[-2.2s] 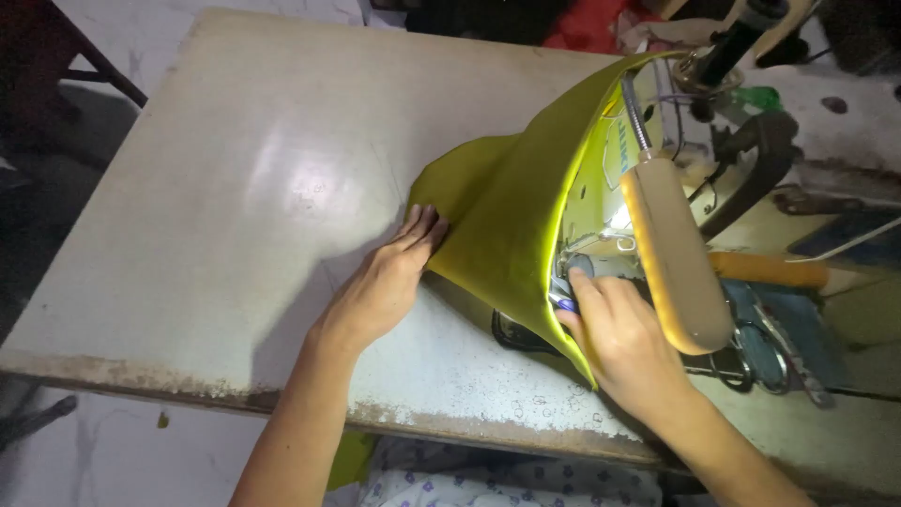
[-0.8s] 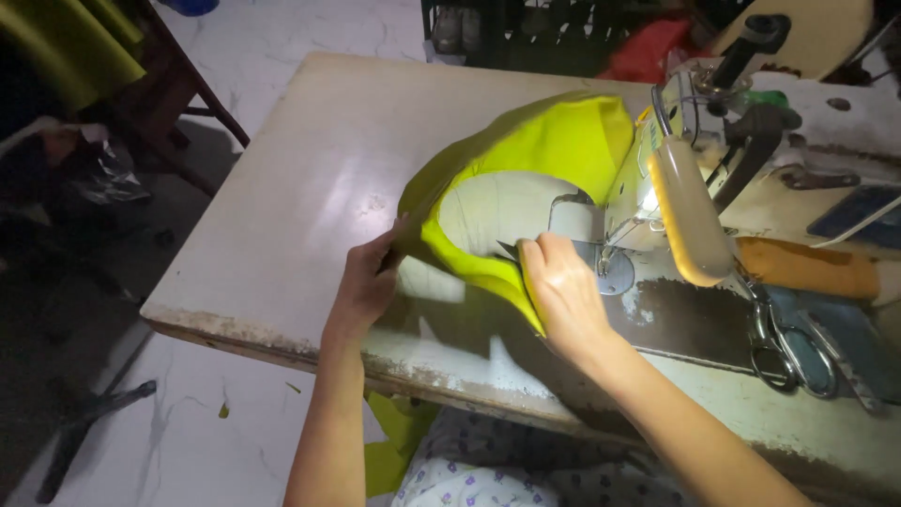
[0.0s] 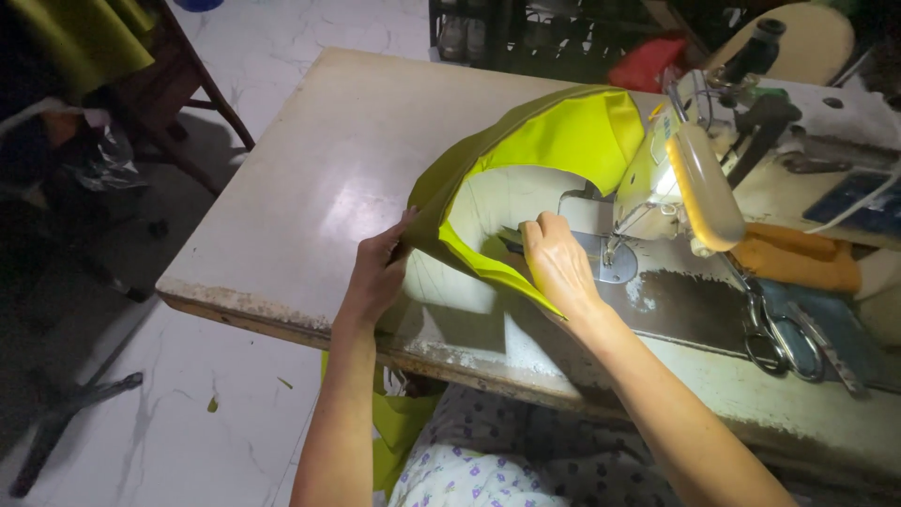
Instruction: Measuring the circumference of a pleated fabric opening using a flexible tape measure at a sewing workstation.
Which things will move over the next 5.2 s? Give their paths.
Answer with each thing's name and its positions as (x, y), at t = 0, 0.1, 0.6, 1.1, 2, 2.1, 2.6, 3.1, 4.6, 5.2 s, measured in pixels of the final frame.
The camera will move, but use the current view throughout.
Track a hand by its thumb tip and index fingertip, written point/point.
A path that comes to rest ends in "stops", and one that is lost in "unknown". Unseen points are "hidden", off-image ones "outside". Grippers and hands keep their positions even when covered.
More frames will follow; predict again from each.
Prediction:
green pleated fabric sleeve: (493, 158) (493, 157) (498, 131) (421, 237) (424, 272) (426, 275) (418, 283) (413, 287) (442, 323) (439, 333)
blue thread snips: (514, 239) (516, 241) (566, 258) (699, 304) (690, 310) (686, 309) (687, 321) (721, 359) stops
left hand: (410, 244)/(416, 212) (411, 244)/(415, 211) (394, 236)/(403, 219) (404, 302)/(408, 320) (452, 396)/(487, 389) (444, 406)/(461, 425) (402, 423)/(419, 428) (422, 378)/(384, 349) (380, 394)/(358, 362) (378, 408)/(362, 372)
right hand: (533, 255)/(532, 240) (535, 256)/(534, 246) (569, 273)/(580, 264) (696, 317)/(706, 290) (688, 318)/(697, 294) (685, 315)/(693, 293) (686, 315)/(695, 308) (518, 357)/(530, 313) (509, 448)/(513, 408) (527, 439)/(524, 402)

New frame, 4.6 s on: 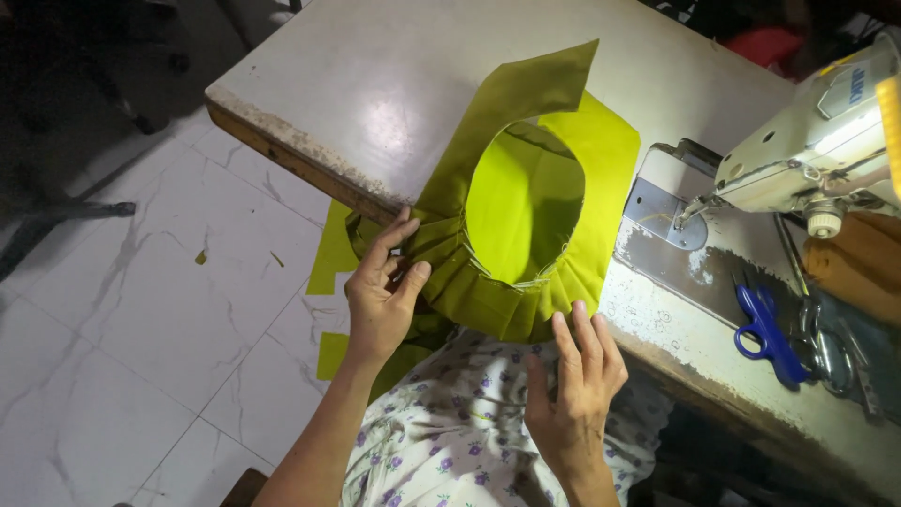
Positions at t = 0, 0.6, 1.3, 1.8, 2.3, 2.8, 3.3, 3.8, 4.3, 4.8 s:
green pleated fabric sleeve: (524, 208) (520, 216) (520, 215) (553, 242) (580, 302) (545, 350) (568, 264) (624, 62) (627, 54) (577, 51)
left hand: (425, 266)/(414, 225) (422, 276)/(418, 235) (426, 284)/(420, 246) (483, 346)/(477, 317) (503, 272)/(492, 215) (510, 303)/(498, 300) (342, 137)/(337, 168) (486, 156)/(487, 147) (413, 196)/(429, 176) (527, 151)/(523, 175)
right hand: (533, 356)/(558, 318) (553, 354)/(570, 315) (557, 357)/(576, 316) (580, 369)/(615, 323) (594, 388)/(599, 363) (583, 323)/(549, 308) outside/(885, 297) (609, 178)/(756, 92) (602, 171)/(695, 103) (532, 203)/(582, 148)

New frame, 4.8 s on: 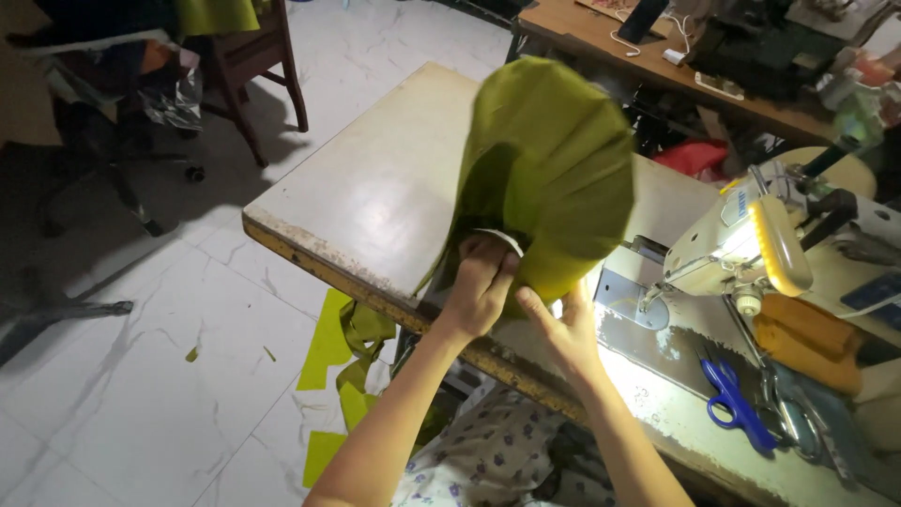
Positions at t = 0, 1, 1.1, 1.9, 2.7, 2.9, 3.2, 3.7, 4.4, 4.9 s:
green pleated fabric sleeve: (546, 183) (557, 202) (561, 202) (571, 204) (566, 192) (575, 183) (585, 176) (606, 186) stops
left hand: (515, 255)/(513, 273) (568, 152)/(569, 148) (580, 150)/(576, 138) (590, 129)/(582, 176) (452, 253)/(473, 219) (469, 253)/(485, 232) (478, 251)/(494, 235) (553, 219)/(537, 152) (545, 220)/(522, 180) (542, 223)/(498, 161)
right hand: (523, 296)/(558, 250) (503, 305)/(570, 247) (502, 307)/(573, 247) (506, 306)/(577, 251) (548, 300)/(628, 276) (537, 303)/(541, 281) (528, 293)/(540, 275) (563, 304)/(575, 306) (562, 275)/(640, 241) (579, 269)/(638, 262)

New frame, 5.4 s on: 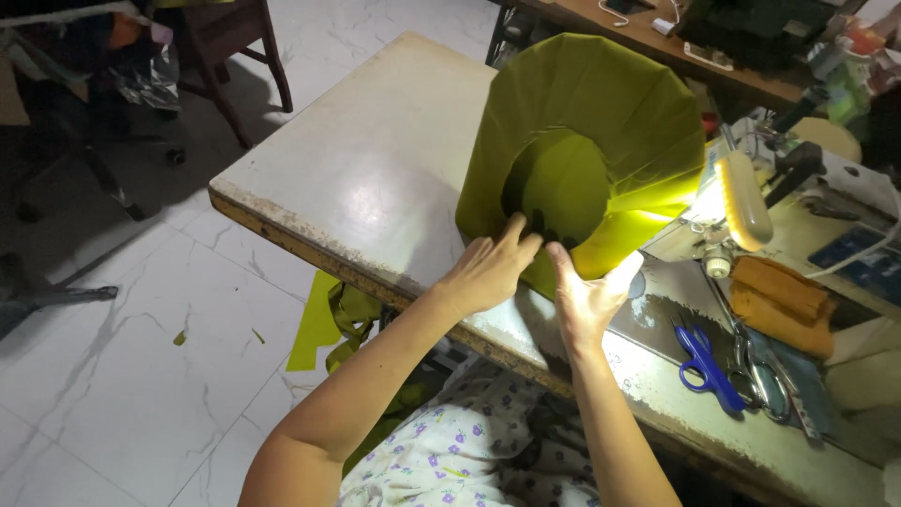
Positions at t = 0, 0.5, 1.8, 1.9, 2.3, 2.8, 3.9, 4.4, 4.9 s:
green pleated fabric sleeve: (580, 162) (546, 150) (541, 133) (556, 145) (571, 146) (555, 190) (557, 405) (611, 501) (617, 496)
left hand: (526, 260)/(536, 248) (486, 215)/(496, 216) (481, 206)/(492, 215) (486, 236)/(486, 238) (502, 229)/(510, 232) (520, 275)/(501, 249) (461, 366)/(462, 360) (492, 444)/(522, 460) (516, 483)/(524, 489)
right hand: (551, 250)/(612, 245) (586, 276)/(602, 238) (564, 251)/(576, 224) (529, 253)/(577, 205) (547, 252)/(567, 227) (506, 316)/(502, 282) outside outside (542, 495)/outside

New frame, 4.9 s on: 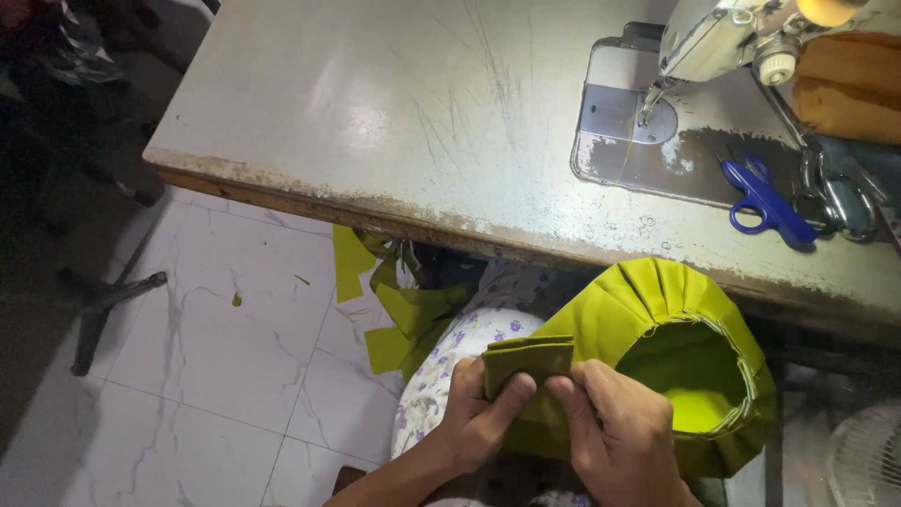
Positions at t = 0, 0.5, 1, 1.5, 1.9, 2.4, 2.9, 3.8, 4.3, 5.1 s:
green pleated fabric sleeve: (641, 366) (620, 353) (597, 364) (577, 373) (575, 362) (593, 347) (592, 369) (581, 384) (578, 378) (566, 381)
left hand: (528, 377)/(543, 377) (522, 381)/(525, 381) (509, 398)/(535, 382) (529, 319)/(534, 320) (526, 311)/(530, 312) (542, 377)/(586, 323) (553, 389)/(588, 355) (562, 391)/(554, 386) (554, 392)/(549, 386) (549, 385)/(544, 381)
right hand: (559, 382)/(571, 407) (548, 395)/(584, 344) (570, 415)/(572, 373) (559, 360)/(586, 371) (559, 352)/(584, 364) (580, 368)/(583, 372) (597, 399)/(605, 363) (653, 465)/(667, 392) (650, 455)/(671, 382) (651, 444)/(652, 389)

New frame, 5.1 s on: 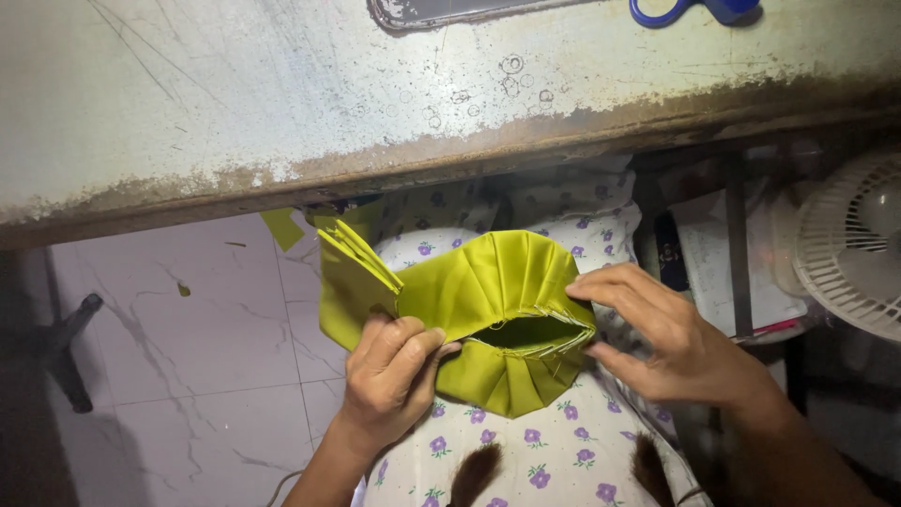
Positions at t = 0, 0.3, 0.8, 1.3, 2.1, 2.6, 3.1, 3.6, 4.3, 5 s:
green pleated fabric sleeve: (472, 321) (467, 325) (465, 323) (465, 328) (455, 333) (467, 338) (472, 340) (473, 339) (464, 326) (460, 334)
left hand: (450, 337)/(441, 337) (437, 338)/(433, 336) (435, 336)/(431, 334) (428, 342)/(430, 335) (406, 348)/(421, 346) (416, 351)/(430, 344) (427, 360)/(437, 348) (426, 350)/(435, 343) (431, 353)/(432, 351) (425, 353)/(427, 357)
right hand: (589, 348)/(575, 292) (579, 348)/(580, 322) (583, 342)/(577, 318) (578, 352)/(573, 323) (572, 370)/(573, 356) (581, 386)/(572, 362) (581, 390)/(585, 380) (583, 380)/(584, 369) (521, 396)/(552, 373) (523, 393)/(556, 370)

